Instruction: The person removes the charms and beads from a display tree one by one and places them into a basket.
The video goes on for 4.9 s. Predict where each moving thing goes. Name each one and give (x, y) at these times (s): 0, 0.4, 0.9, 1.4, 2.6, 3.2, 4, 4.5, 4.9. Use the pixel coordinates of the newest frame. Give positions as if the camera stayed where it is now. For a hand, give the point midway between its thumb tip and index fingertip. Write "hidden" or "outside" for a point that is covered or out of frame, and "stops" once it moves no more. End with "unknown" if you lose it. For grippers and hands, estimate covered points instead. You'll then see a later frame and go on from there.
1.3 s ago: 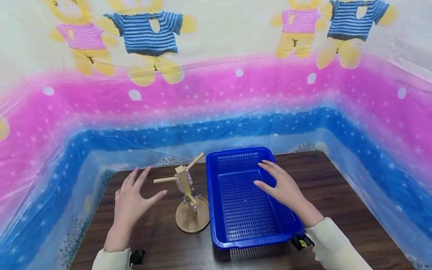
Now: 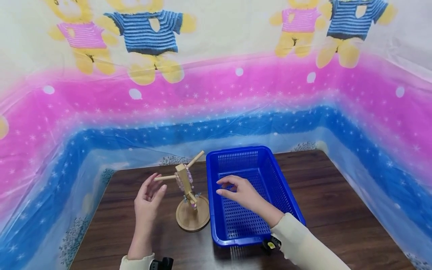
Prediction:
right hand: (213, 185) (209, 187) (203, 192) (200, 189) (193, 190) stops

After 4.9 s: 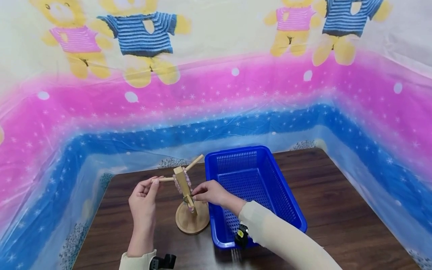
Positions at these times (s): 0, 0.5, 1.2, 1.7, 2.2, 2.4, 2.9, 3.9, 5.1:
pastel figurine keychain: (191, 208) (191, 208) (191, 208) (191, 208) (191, 208) (191, 209) (194, 211) (207, 208) (230, 214)
right hand: (190, 194) (190, 194) (189, 194) (189, 195) (190, 196) (191, 197) (192, 201) (204, 196) (226, 203)

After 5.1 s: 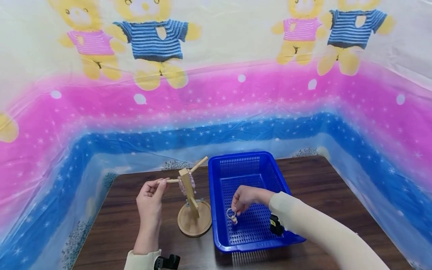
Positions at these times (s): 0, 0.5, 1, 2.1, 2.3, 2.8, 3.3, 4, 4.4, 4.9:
pastel figurine keychain: (233, 218) (232, 216) (231, 212) (231, 209) (230, 209) (231, 209) (231, 209) (234, 208) stops
right hand: (229, 206) (228, 205) (227, 200) (228, 196) (229, 197) (228, 197) (228, 194) (221, 176) (214, 164) (204, 156)

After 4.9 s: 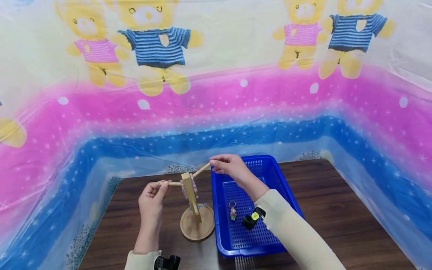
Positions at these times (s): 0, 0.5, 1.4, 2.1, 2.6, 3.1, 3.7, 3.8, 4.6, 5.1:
pink and lilac bead bracelet: (194, 186) (194, 186) (194, 186) (194, 186) (194, 186) (194, 186) (194, 186) (194, 186) (194, 186) (193, 199)
left hand: (166, 178) (164, 175) (177, 167) (186, 163) (169, 179) (173, 195) stops
right hand: (207, 160) (206, 169) (193, 196) (183, 199) (183, 199) (183, 199) (184, 199) (184, 200) (194, 181) (191, 184)

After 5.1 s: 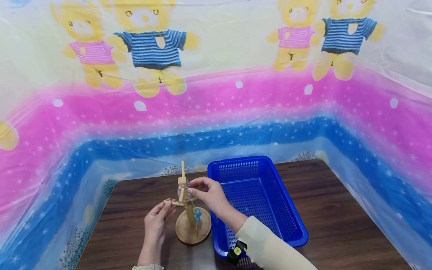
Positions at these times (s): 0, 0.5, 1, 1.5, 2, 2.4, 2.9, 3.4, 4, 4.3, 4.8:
pink and lilac bead bracelet: (184, 194) (184, 194) (184, 194) (184, 195) (183, 199) (182, 201) (181, 206) (181, 208) (191, 213) (202, 208) (221, 201)
right hand: (187, 184) (184, 186) (184, 186) (183, 186) (182, 190) (181, 192) (181, 195) (181, 198) (188, 201) (198, 198) (215, 193)

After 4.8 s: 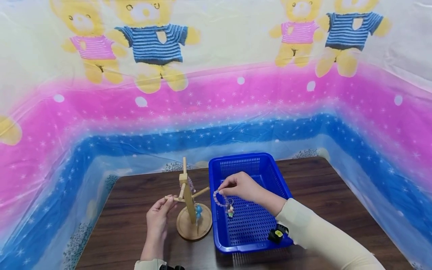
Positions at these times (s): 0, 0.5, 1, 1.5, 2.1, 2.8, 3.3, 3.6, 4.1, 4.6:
pink and lilac bead bracelet: (221, 198) (227, 202) (233, 206) (239, 210) (241, 206) (243, 203) stops
right hand: (215, 190) (222, 192) (228, 195) (232, 199) (234, 196) (237, 192) (240, 193) stops

